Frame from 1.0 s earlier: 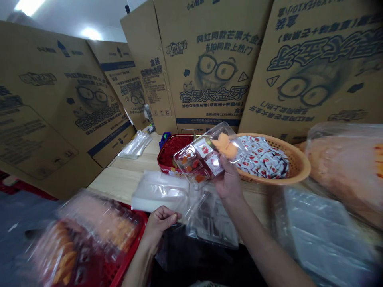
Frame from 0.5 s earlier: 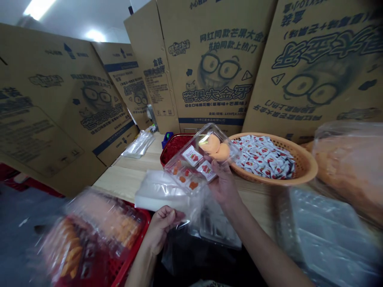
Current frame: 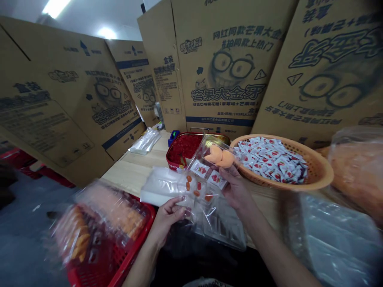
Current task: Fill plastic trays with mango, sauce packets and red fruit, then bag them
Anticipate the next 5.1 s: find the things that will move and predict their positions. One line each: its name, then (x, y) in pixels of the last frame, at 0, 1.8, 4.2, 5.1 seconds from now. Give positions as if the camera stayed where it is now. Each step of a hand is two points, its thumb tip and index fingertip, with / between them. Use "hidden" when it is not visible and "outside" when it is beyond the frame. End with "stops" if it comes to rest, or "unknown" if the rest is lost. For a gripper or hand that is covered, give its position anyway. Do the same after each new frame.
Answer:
filled clear plastic tray: (206, 171) (177, 241) hidden hidden
clear plastic bag: (196, 217) (175, 239) hidden hidden
clear plastic compartment tray: (338, 243) hidden (370, 263) outside
left hand: (185, 208)/(184, 198) (172, 216)/(176, 207) (198, 211)/(204, 207) (360, 231)/(323, 207)
right hand: (220, 170)/(222, 163) (182, 207)/(187, 213) (316, 199)/(309, 200) outside

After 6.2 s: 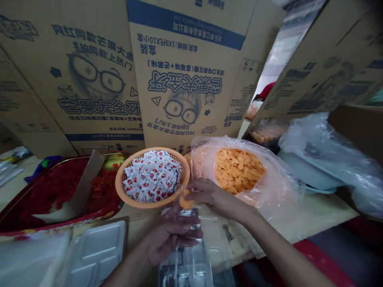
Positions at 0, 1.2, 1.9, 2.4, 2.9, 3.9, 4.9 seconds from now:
clear plastic compartment tray: (189, 247) (192, 229) (172, 237) (128, 249) (100, 271) (63, 268) (43, 285)
orange mango slice: (186, 201) (181, 200) (159, 205) (119, 218) (94, 236) (56, 237) (33, 251)
orange mango slice: hidden hidden (208, 165) (136, 209) (117, 214) (71, 226) (52, 237)
white and red sauce packet: hidden hidden hidden hidden hidden (71, 241) outside
white and red sauce packet: hidden hidden hidden hidden hidden (81, 225) (69, 255)
left hand: (192, 228)/(190, 210) (187, 226)/(180, 203) (164, 239)/(165, 215) (124, 255)/(128, 225) (88, 277)/(101, 243) outside/(61, 249) outside/(39, 262)
right hand: (196, 196)/(186, 199) (224, 158)/(225, 158) (212, 163)/(213, 164) (145, 205)/(144, 206) unknown

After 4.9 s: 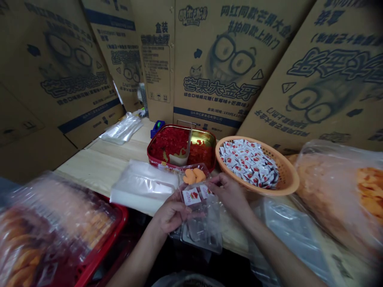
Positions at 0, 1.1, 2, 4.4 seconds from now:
clear plastic compartment tray: (199, 199) (155, 185) (156, 184) (147, 184)
orange mango slice: (189, 177) (142, 169) (141, 170) (134, 170)
orange mango slice: (199, 175) (150, 166) (148, 166) (141, 166)
white and red sauce packet: (191, 196) (148, 183) (147, 183) (139, 183)
white and red sauce packet: (206, 191) (160, 175) (159, 174) (151, 174)
orange-red fruit pieces: hidden hidden (168, 183) (160, 188)
left hand: (190, 213)/(190, 185) (146, 194)/(144, 176) (146, 195)/(144, 176) (137, 196)/(135, 178)
right hand: (208, 182)/(210, 185) (201, 160)/(199, 161) (169, 177)/(170, 177) unknown

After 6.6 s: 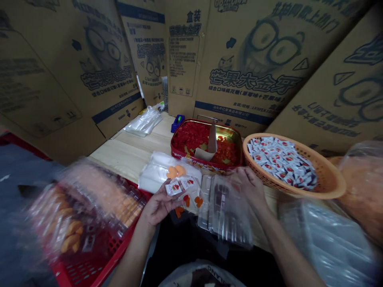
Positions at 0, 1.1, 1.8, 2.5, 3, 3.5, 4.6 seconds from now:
clear plastic compartment tray: (183, 190) (218, 204) (233, 207) (233, 208) (221, 198) (225, 204) (237, 161)
orange mango slice: (172, 172) (210, 177) (229, 179) (230, 179) (220, 166) (220, 173) (251, 145)
orange mango slice: (180, 171) (221, 179) (242, 182) (243, 184) (234, 171) (233, 177) (264, 153)
white and red sauce packet: (175, 187) (207, 194) (223, 196) (223, 197) (210, 191) (215, 194) (228, 156)
white and red sauce packet: (189, 183) (226, 200) (243, 205) (244, 206) (234, 198) (236, 201) (245, 172)
orange-red fruit pieces: (198, 202) (229, 228) (243, 233) (243, 235) (231, 227) (237, 231) (227, 188)
red fruit pieces: (186, 200) (215, 217) (229, 219) (229, 220) (216, 219) (222, 219) (221, 174)
clear plastic tray lid: (230, 207) (218, 204) (233, 207) (234, 208) (223, 199) (227, 205) (241, 162)
clear plastic bag: hidden (170, 179) (173, 175) (176, 174) (206, 187) (196, 223) (204, 221)
left hand: (171, 199)/(172, 179) (186, 172)/(187, 167) (178, 170)/(181, 166) (176, 165)/(178, 166) (195, 165)/(190, 170) (193, 189)/(190, 190) (199, 195)/(191, 196)
right hand: (238, 170)/(231, 172) (222, 188)/(219, 185) (241, 193)/(241, 190) (242, 195)/(242, 191) (234, 183)/(230, 177) (234, 186)/(233, 183) (253, 162)/(256, 156)

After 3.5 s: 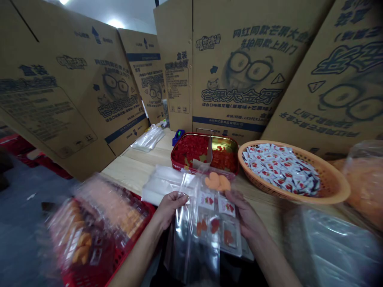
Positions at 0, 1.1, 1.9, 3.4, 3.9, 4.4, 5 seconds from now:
clear plastic compartment tray: (218, 210) (223, 168) (202, 200) (63, 254) hidden hidden hidden
orange mango slice: (212, 181) (233, 153) (200, 176) hidden hidden hidden hidden
orange mango slice: (224, 184) (245, 159) (212, 178) hidden hidden hidden hidden
white and red sauce packet: (208, 201) (215, 164) (192, 197) hidden hidden hidden hidden
white and red sauce packet: (227, 207) (231, 178) (212, 204) hidden hidden hidden hidden
orange-red fruit pieces: (229, 237) (216, 193) (208, 228) hidden hidden hidden hidden
red fruit pieces: (215, 226) (210, 181) (196, 218) hidden hidden hidden hidden
clear plastic tray lid: (218, 210) (223, 168) (202, 200) (63, 254) hidden hidden hidden
clear plastic bag: (193, 231) (199, 228) (196, 235) (66, 251) hidden hidden hidden
clear plastic compartment tray: hidden hidden hidden hidden (344, 276) (354, 280) (358, 282)
left hand: (188, 197)/(187, 198) (193, 202)/(187, 204) (189, 202)/(190, 196) (22, 276)/(23, 277) unknown
right hand: (224, 193)/(225, 190) (235, 168)/(239, 163) (214, 181)/(218, 163) unknown

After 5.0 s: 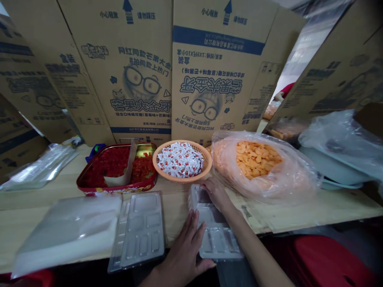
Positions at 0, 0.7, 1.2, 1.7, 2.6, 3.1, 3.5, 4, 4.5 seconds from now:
clear plastic compartment tray: (214, 223) (213, 221) (213, 207) (219, 201) (221, 200) (209, 198) (200, 204) (167, 208) (138, 215)
orange mango slice: hidden hidden hidden hidden (216, 181) (204, 179) (187, 183) (157, 188) (125, 194)
orange mango slice: hidden hidden hidden hidden hidden hidden (203, 174) (169, 186) (136, 190)
left hand: (208, 268)/(206, 224) (205, 234)/(186, 198) (209, 200)/(195, 189) (216, 195)/(206, 185) (216, 194)/(208, 183) (203, 192)/(197, 182) (187, 199)/(182, 185) (155, 206)/(153, 191) (121, 215)/(122, 198)
right hand: (203, 185)/(199, 188) (210, 183)/(203, 178) (244, 154)/(243, 154) (241, 148)/(243, 149) (247, 149)/(245, 150) (247, 148)/(247, 148) (205, 172)/(205, 172) (174, 177)/(174, 180) (177, 162)/(173, 161)

